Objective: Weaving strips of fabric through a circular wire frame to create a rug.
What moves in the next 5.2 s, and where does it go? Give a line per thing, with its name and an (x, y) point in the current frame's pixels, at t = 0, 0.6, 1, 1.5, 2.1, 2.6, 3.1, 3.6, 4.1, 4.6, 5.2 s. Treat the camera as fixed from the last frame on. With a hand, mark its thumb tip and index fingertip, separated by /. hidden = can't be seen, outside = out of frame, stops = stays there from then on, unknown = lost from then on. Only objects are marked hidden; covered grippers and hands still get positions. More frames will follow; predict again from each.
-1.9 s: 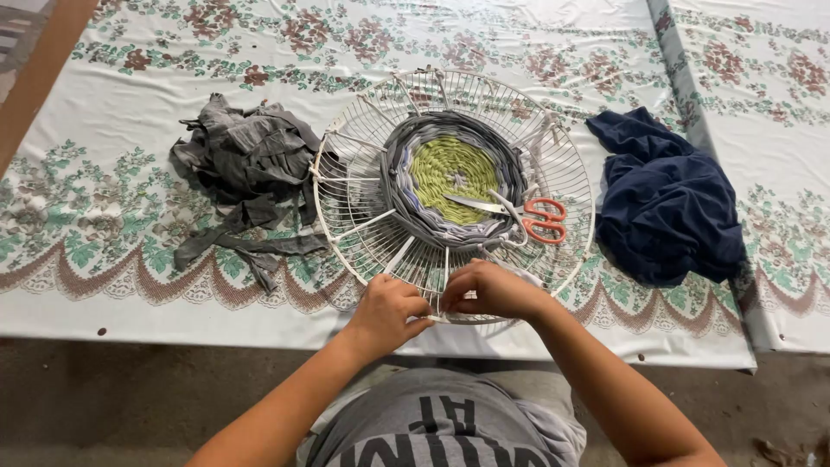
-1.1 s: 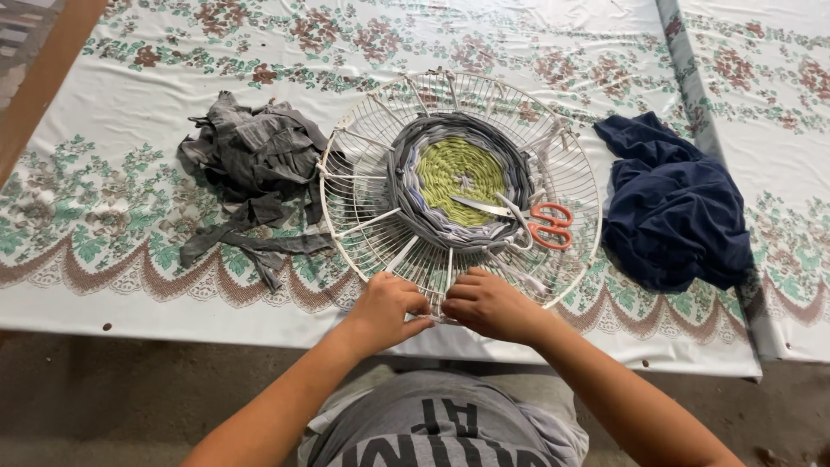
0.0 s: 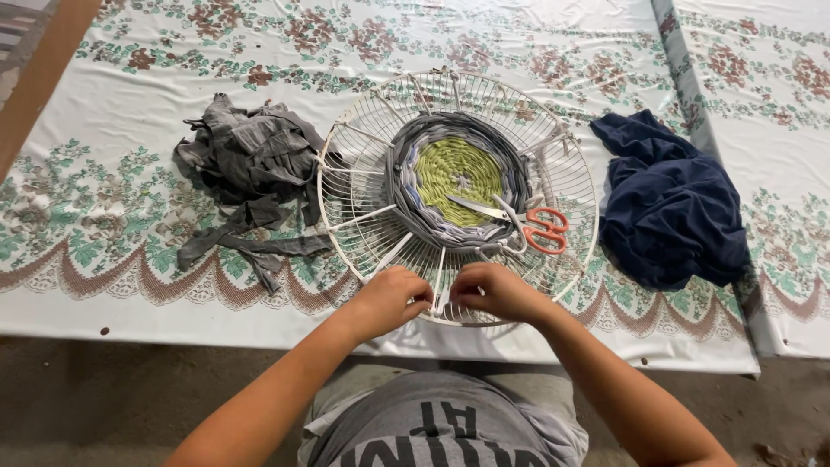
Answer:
thin white fabric strip: (440, 283) (437, 278) (449, 277) (464, 277) (459, 262) (442, 254) (419, 284) (422, 281) hidden hidden hidden
left hand: (428, 307)/(423, 302) (420, 310)/(418, 309) (438, 308)/(436, 307) (460, 298)/(459, 303) (455, 299)/(457, 293) (430, 290)/(430, 286) (413, 312)/(407, 299) (424, 302)/(411, 299) (415, 297)/(415, 291) (409, 293)/(402, 287) (411, 303)/(400, 296)
right hand: (458, 302)/(461, 299) (432, 310)/(448, 317) (446, 314)/(455, 312) (466, 310)/(480, 313) (460, 305)/(478, 308) (431, 304)/(451, 302) (422, 298)/(424, 294) (422, 295)/(426, 292) (417, 294)/(423, 291) (414, 291)/(418, 289) (419, 297)/(426, 291)

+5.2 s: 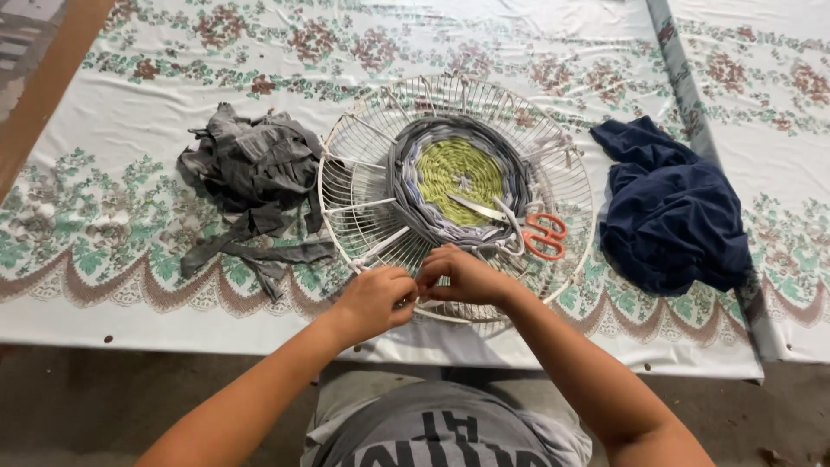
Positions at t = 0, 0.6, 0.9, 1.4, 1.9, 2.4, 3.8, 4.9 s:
thin white fabric strip: hidden (412, 283) (395, 285) hidden hidden hidden (428, 298) (435, 261)
left hand: (415, 308)/(404, 300) (410, 303)/(417, 297) (402, 302)/(410, 302) (411, 302)/(414, 304) (412, 303)/(417, 299) (420, 310)/(419, 307) stops
right hand: (422, 302)/(429, 296) (423, 291)/(419, 294) (419, 296)/(407, 297) (423, 301)/(413, 299) (424, 304)/(421, 301) (429, 316)/(426, 308) (428, 318)/(420, 310) (431, 312)/(425, 310)

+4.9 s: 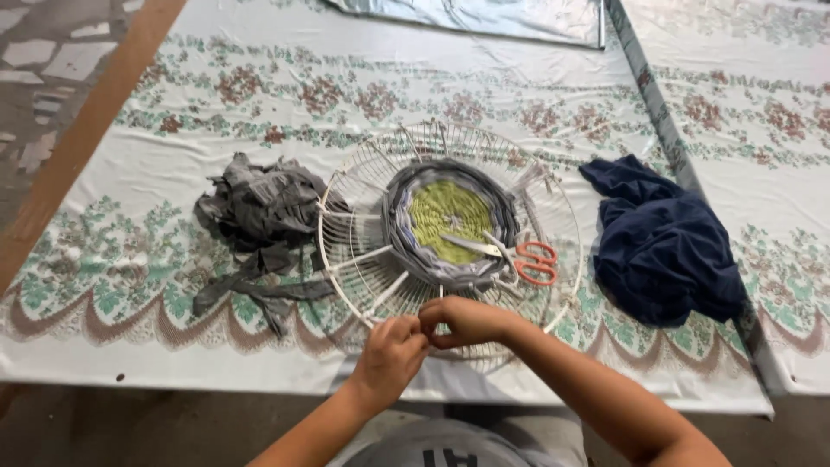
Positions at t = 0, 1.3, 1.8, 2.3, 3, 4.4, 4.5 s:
thin white fabric strip: (440, 293) (445, 295) (445, 295) (441, 294) (437, 316) stops
left hand: (427, 348)/(425, 344) (429, 354)/(427, 348) (430, 355)/(427, 349) (429, 353)/(425, 346) (431, 344)/(425, 351) (406, 349)/(403, 340) (407, 343)/(406, 336)
right hand: (438, 343)/(432, 342) (435, 347)/(432, 344) (436, 345)/(433, 345) (442, 344)/(419, 331) (458, 267)/(446, 262) (428, 344)/(432, 342) (428, 346)/(434, 344)

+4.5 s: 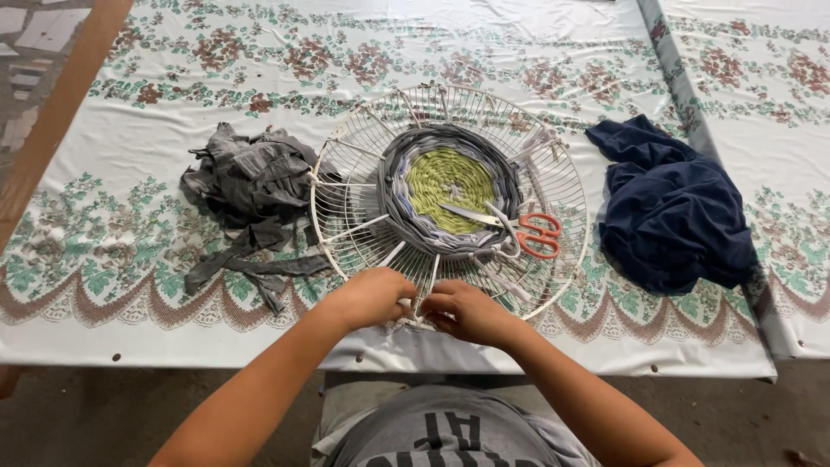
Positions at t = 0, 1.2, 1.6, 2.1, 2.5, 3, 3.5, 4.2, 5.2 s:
left hand: (406, 314)/(404, 307) (421, 324)/(412, 319) (420, 321)/(411, 321) (415, 317)/(405, 319) (414, 318)/(402, 317) (414, 321)/(403, 323) (424, 320)/(408, 321) (419, 327)/(420, 310) (423, 325)/(411, 325)

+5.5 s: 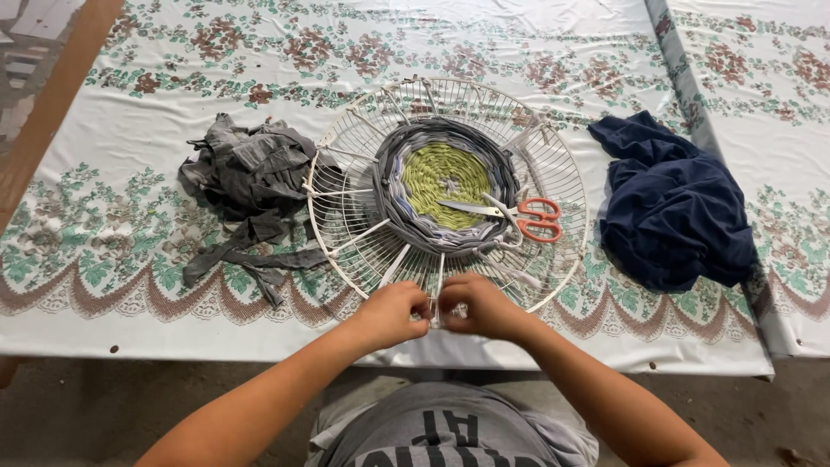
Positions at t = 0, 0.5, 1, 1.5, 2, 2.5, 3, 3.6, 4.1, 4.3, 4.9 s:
thin white fabric strip: (440, 285) (437, 281) (435, 287) (439, 287) (443, 288) (436, 285) (440, 274) (437, 270) (428, 289) (423, 322) (424, 322)
left hand: (425, 324)/(416, 320) (430, 325)/(415, 324) (425, 323)/(416, 320) (429, 328)/(419, 324) (430, 326)/(420, 324) (430, 320)/(419, 319) (429, 256)/(439, 266) (441, 283)/(449, 274) (432, 287)/(437, 269) (430, 301)/(430, 292) (437, 311)/(442, 301)
right hand: (445, 317)/(452, 314) (436, 327)/(442, 322) (457, 318)/(457, 309) (444, 320)/(448, 310) (456, 314)/(446, 300) (460, 275)/(455, 267) (443, 283)/(445, 284) (465, 257)/(453, 240) (446, 252)/(440, 237) (447, 256)/(438, 249) (431, 251)/(433, 244)

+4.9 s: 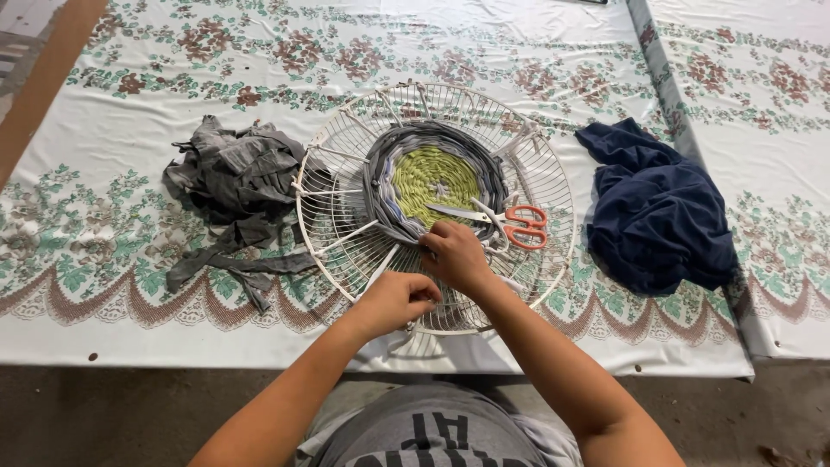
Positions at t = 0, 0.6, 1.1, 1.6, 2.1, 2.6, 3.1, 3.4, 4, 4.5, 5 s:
thin white fabric strip: (415, 324) (410, 310) (422, 287) (431, 266) (434, 258) (435, 247) (435, 255) (433, 256) (428, 259) (435, 260) (434, 262)
left hand: (428, 313)/(434, 303) (406, 264)/(409, 265) (422, 263)/(423, 254) (430, 276)/(429, 265) (434, 279)/(431, 267) (420, 263)/(425, 250) (427, 274)/(432, 270) (430, 269)/(434, 265) (428, 258)/(414, 248) (429, 263)/(426, 253) (433, 260)/(427, 254)
right hand: (422, 253)/(424, 246) (433, 249)/(425, 243) (428, 252)/(418, 242) (436, 246)/(440, 241) (445, 247)/(443, 239) (442, 252)/(450, 248) (438, 260)/(437, 254) (438, 262)/(436, 255) (444, 268)/(433, 261) (441, 266)/(440, 259) (445, 286)/(439, 271)

